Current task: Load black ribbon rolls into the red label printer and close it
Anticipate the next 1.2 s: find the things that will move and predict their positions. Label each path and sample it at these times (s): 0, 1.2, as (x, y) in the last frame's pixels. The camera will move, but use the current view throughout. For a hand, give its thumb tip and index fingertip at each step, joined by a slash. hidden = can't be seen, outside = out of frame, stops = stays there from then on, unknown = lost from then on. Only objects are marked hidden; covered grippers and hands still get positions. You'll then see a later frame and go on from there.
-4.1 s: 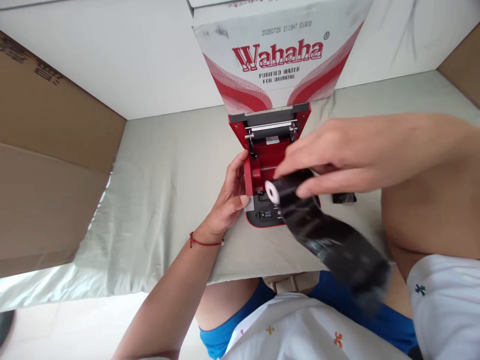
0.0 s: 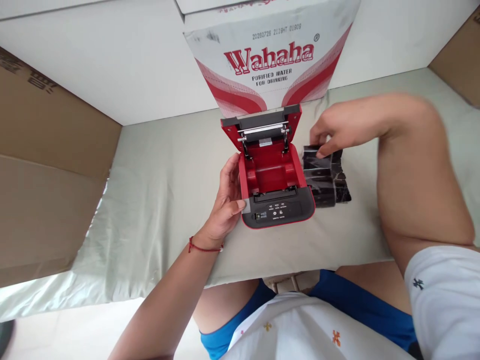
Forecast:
black ribbon roll: (341, 184) (295, 209)
black ribbon roll: (319, 174) (323, 207)
right hand: (320, 154)/(317, 149) (286, 193)/(288, 191)

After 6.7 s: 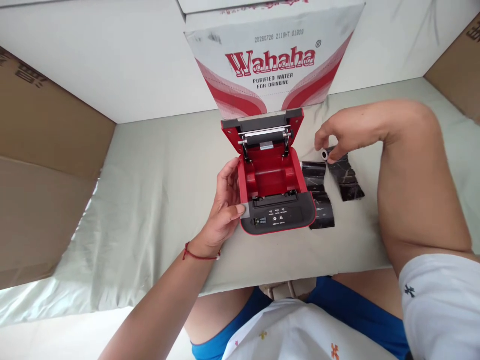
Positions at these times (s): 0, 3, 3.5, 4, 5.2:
black ribbon roll: (341, 168) hidden (328, 166) stops
black ribbon roll: (318, 192) (318, 192) (289, 222) (292, 203) hidden
left hand: (246, 210)/(237, 160) (240, 211)/(230, 159) (248, 213)/(217, 153) (244, 211)/(226, 155) (239, 187)/(210, 195)
right hand: (332, 159)/(319, 149) (303, 187)/(311, 191) (331, 253)/(306, 251) (274, 174)/(278, 179) unknown

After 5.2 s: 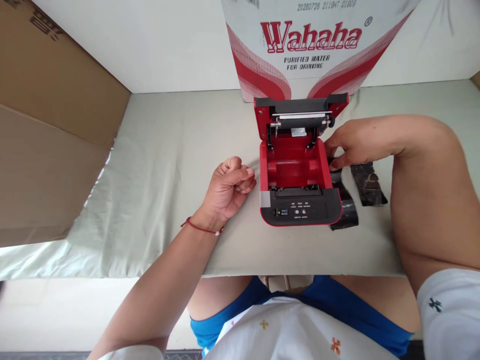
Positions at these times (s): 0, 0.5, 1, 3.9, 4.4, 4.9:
black ribbon roll: (367, 182) (361, 167) (326, 193) (298, 194) (298, 197) (298, 200)
left hand: (260, 175)/(226, 179) (259, 175)/(229, 179) (257, 180)/(234, 180) (263, 197)/(257, 167) (266, 204)/(237, 136) (265, 201)/(248, 140)

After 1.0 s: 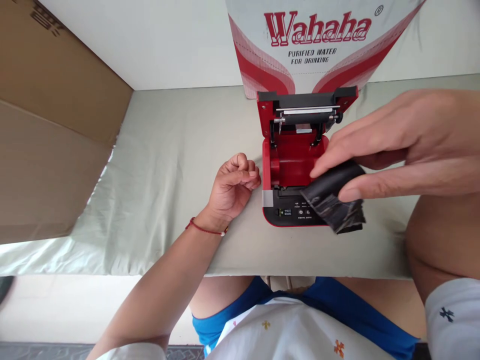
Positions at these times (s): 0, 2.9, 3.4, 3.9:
black ribbon roll: (335, 194) (303, 194) (302, 197) (302, 200)
left hand: (259, 179)/(236, 178) (266, 196)/(260, 166) (269, 204)/(240, 133) (268, 201)/(251, 138)

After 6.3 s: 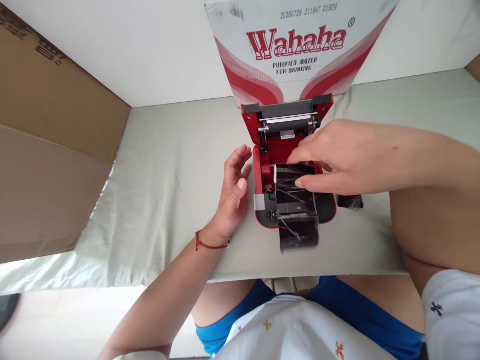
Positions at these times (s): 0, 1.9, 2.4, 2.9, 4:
black ribbon roll: (295, 198) (302, 211) hidden hidden (332, 188)
left hand: (241, 187)/(244, 150) (255, 204)/(248, 177) (260, 210)/(234, 145) (259, 208)/(240, 146) (257, 206)/(243, 146)
right hand: (297, 180)/(301, 182) (317, 183)/(329, 189) unknown

